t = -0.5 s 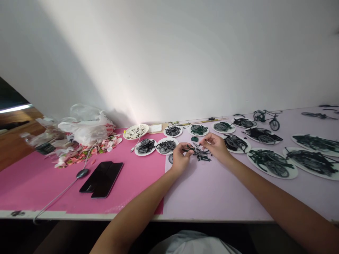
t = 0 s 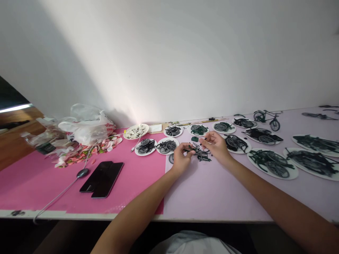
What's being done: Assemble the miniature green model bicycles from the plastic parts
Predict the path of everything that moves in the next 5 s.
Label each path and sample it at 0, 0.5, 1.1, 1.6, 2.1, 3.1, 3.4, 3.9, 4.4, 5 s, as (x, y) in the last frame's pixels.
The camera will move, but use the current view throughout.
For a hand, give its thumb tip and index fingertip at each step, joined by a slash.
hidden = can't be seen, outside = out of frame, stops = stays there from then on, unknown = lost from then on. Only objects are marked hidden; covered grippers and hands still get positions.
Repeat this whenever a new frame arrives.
small screwdriver: (202, 143) (201, 142) (201, 143) (202, 144) (203, 142) (195, 164) (195, 166) (196, 164) (203, 143) (200, 143)
left hand: (195, 151)/(192, 148) (194, 151)/(192, 147) (194, 150)/(190, 147) (194, 151)/(191, 148) (197, 151)/(193, 149) (189, 143)/(184, 141) (188, 143)/(183, 141) (189, 143)/(184, 142) (192, 146)/(187, 145) (195, 149)/(190, 147)
right hand: (200, 139)/(205, 139) (201, 139)/(201, 138) (200, 139)/(204, 140) (201, 141)/(206, 142) (201, 139)/(204, 137) (195, 148)/(201, 154) (196, 164)/(193, 164) (198, 162)/(197, 165) (202, 141)/(204, 143) (200, 140)/(200, 142)

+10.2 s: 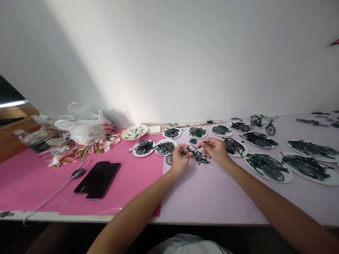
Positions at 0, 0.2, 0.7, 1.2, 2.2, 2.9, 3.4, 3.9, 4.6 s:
green miniature bicycle frame: (190, 150) (190, 150) (188, 148) (189, 149) (185, 140) (185, 143) (193, 146) (191, 145) (166, 134)
small screwdriver: (200, 146) (200, 146) (207, 142) (201, 145) (203, 146) (204, 146) (207, 145) (204, 146) (189, 161)
left hand: (194, 152)/(188, 147) (194, 152)/(189, 147) (192, 149)/(188, 147) (195, 151)/(194, 149) (180, 142)/(174, 135) (181, 146)/(179, 140) (192, 147)/(193, 152) (198, 153)/(198, 156) (174, 134)/(172, 138)
right hand: (200, 142)/(200, 146) (200, 142)/(200, 145) (203, 138)/(201, 142) (198, 143)/(196, 147) (196, 145)/(196, 146) (197, 144)/(196, 146) (202, 142)/(200, 144) (200, 144)/(198, 146) (185, 164)/(181, 159)

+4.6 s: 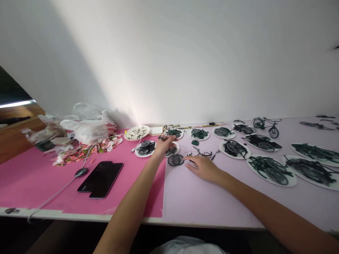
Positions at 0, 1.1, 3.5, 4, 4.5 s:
green miniature bicycle frame: (168, 135) (172, 138) (185, 143) stops
small screwdriver: (192, 163) (193, 164) hidden hidden (207, 147)
black miniature spoked wheel: (177, 160) (184, 160) hidden (197, 145) (197, 146)
black miniature spoked wheel: (174, 160) (181, 160) (196, 158) stops
left hand: (177, 136)/(175, 139) (182, 138)/(180, 142) (192, 147)/(191, 148) (194, 149)/(191, 151) (195, 150)/(190, 152)

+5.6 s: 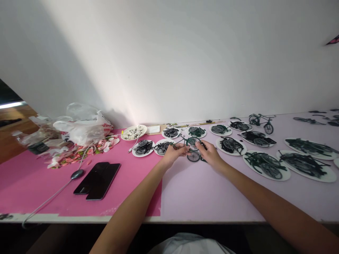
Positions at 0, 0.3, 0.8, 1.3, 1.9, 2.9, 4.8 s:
small screwdriver: (203, 145) (203, 146) (203, 145) (214, 136) hidden hidden hidden
right hand: (196, 143)/(200, 149) (196, 142)/(200, 150) (195, 143)/(200, 150) (208, 135)/(209, 140) (204, 145)/(202, 147) (201, 148)/(203, 149) (200, 155)/(199, 151)

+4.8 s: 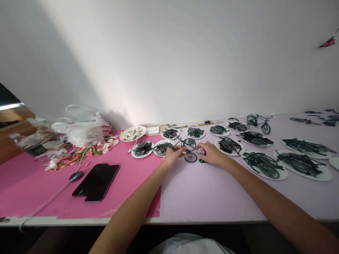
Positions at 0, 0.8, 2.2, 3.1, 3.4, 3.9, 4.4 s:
green miniature bicycle frame: (181, 143) (180, 143) (172, 141) (174, 141) stops
black miniature spoked wheel: (190, 145) (190, 145) (182, 139) (184, 140) stops
left hand: (188, 148)/(186, 150) (188, 148)/(186, 150) (181, 142)/(179, 145) (182, 143)/(181, 146) stops

